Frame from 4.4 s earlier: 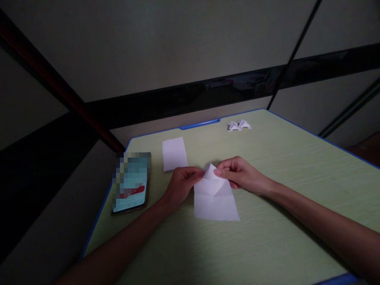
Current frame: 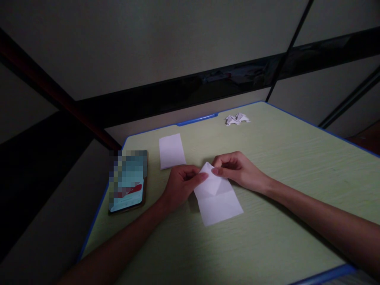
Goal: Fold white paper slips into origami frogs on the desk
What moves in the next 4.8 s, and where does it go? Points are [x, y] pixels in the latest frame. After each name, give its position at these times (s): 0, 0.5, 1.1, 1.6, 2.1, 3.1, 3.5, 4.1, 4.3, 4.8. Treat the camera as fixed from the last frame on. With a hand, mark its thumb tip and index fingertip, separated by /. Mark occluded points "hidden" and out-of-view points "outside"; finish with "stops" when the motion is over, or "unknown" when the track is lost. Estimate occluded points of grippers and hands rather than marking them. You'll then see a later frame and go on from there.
creased white origami paper slip: [216, 196] [214, 204] [215, 193] [214, 194] [218, 204] [213, 152] [211, 158] [217, 162] [217, 161] [209, 172]
left hand: [209, 175]/[202, 184] [205, 169]/[202, 179] [209, 173]/[206, 177] [204, 168]/[200, 181] [212, 179]/[200, 188] [211, 171]/[203, 166] [203, 164]/[202, 159] [205, 167]/[207, 164] [202, 165]/[200, 163] [195, 162]/[196, 168]
right hand: [212, 171]/[220, 177] [208, 179]/[215, 184] [210, 173]/[222, 171] [209, 173]/[214, 178] [209, 173]/[214, 180] [212, 163]/[213, 151] [210, 170]/[209, 163] [216, 158]/[220, 158] [216, 158]/[219, 158] [214, 166]/[208, 168]

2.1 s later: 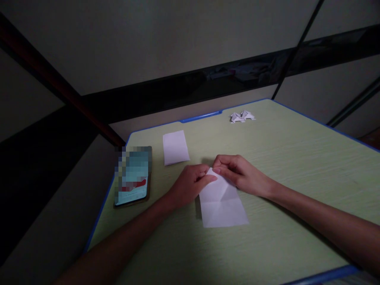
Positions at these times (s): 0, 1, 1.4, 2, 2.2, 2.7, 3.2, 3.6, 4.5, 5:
creased white origami paper slip: [221, 201] [218, 149] [216, 155] [221, 159] [221, 159] [213, 169] [211, 172] [210, 171] [213, 174] [213, 176]
left hand: [216, 176]/[204, 185] [215, 168]/[207, 163] [207, 161]/[206, 156] [209, 163]/[211, 161] [206, 162]/[204, 160] [199, 159]/[200, 164] [203, 160]/[202, 170] [205, 162]/[205, 168] [207, 165]/[209, 173] [205, 161]/[204, 172]
right hand: [213, 170]/[218, 177] [217, 160]/[218, 148] [214, 167]/[213, 160] [220, 155]/[224, 156] [221, 155]/[223, 155] [219, 163]/[212, 165] [227, 168]/[207, 168] [224, 165]/[215, 167] [221, 171]/[204, 167] [217, 183]/[204, 166]

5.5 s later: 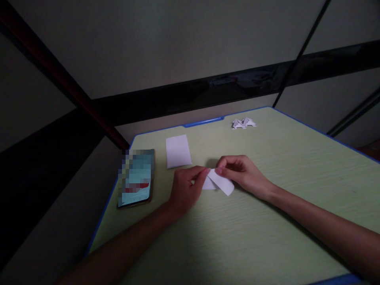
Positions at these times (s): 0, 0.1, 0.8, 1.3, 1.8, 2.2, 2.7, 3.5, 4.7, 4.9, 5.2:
creased white origami paper slip: [216, 180] [217, 180] [218, 177] [220, 185] [220, 195] [216, 193] [211, 180] [209, 173] [216, 168] [217, 169] [217, 172]
left hand: [209, 171]/[210, 182] [208, 170]/[209, 182] [211, 170]/[211, 180] [213, 174]/[208, 185] [216, 177]/[204, 191] [215, 177]/[209, 189] [207, 166]/[204, 178] [203, 162]/[204, 172] [212, 167]/[213, 175] stops
right hand: [214, 171]/[220, 176] [215, 170]/[221, 174] [225, 160]/[226, 166] [227, 174]/[225, 175] [228, 188]/[225, 184] [221, 186]/[224, 182] [215, 178]/[225, 186] [209, 181]/[217, 176] [224, 161]/[219, 161] [226, 163]/[218, 159] [230, 170]/[220, 162]

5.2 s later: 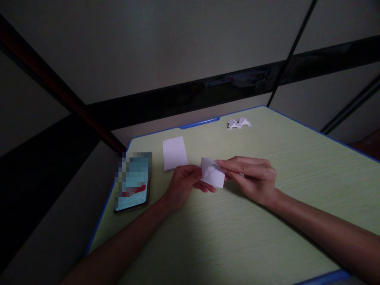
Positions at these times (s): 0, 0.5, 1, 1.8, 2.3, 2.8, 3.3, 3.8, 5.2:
creased white origami paper slip: [213, 173] [214, 176] [216, 183] [214, 177] [210, 174] [207, 177] stops
left hand: [207, 171]/[210, 177] [208, 172]/[208, 179] [211, 176]/[211, 186] [209, 172]/[209, 181] [207, 170]/[207, 179] [204, 166]/[209, 172] [203, 168]/[205, 179] [201, 165]/[200, 178] [208, 171]/[205, 178]
right hand: [225, 171]/[215, 163] [217, 169]/[222, 172] [210, 177]/[217, 180] [213, 171]/[218, 165] [212, 174]/[215, 169] [212, 172]/[213, 170] [212, 173]/[218, 175] [211, 174]/[217, 177] [208, 178]/[210, 173]

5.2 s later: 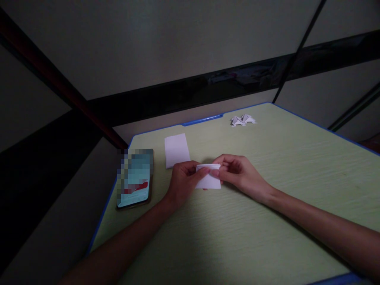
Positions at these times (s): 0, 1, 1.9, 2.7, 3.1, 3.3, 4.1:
creased white origami paper slip: [208, 177] [212, 188] [210, 170] [210, 184] [208, 178] [207, 176] [207, 168]
left hand: [212, 169]/[207, 176] [212, 170]/[207, 184] [203, 167]/[211, 163] [210, 167]/[206, 180] [213, 173]/[210, 182] [211, 170]/[207, 179] [207, 164]/[208, 173]
right hand: [212, 176]/[213, 171] [214, 175]/[218, 182] [219, 164]/[221, 171] [212, 178]/[218, 184] [211, 173]/[218, 180] [213, 170]/[221, 181] [216, 174]/[216, 175]

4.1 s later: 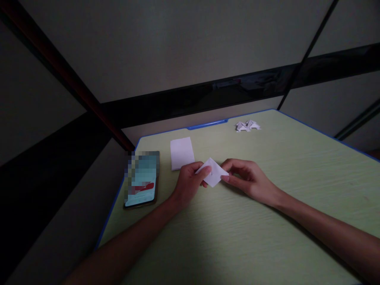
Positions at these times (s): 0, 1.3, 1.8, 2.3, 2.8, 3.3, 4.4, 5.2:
creased white origami paper slip: [213, 172] [215, 180] [217, 181] [216, 182] [214, 181] [216, 183] [213, 178] [216, 163]
left hand: [212, 167]/[213, 176] [217, 178]/[216, 184] [218, 180]/[216, 187] [220, 179]/[217, 185] [219, 178]/[216, 184] [220, 180]/[215, 187] [216, 175]/[211, 177] [216, 171]/[214, 177]
right hand: [221, 178]/[221, 178] [223, 180]/[219, 182] [219, 178]/[221, 177] [217, 176]/[220, 177] [216, 173]/[220, 179] [216, 173]/[226, 185] [215, 182]/[220, 182] [223, 166]/[231, 163]

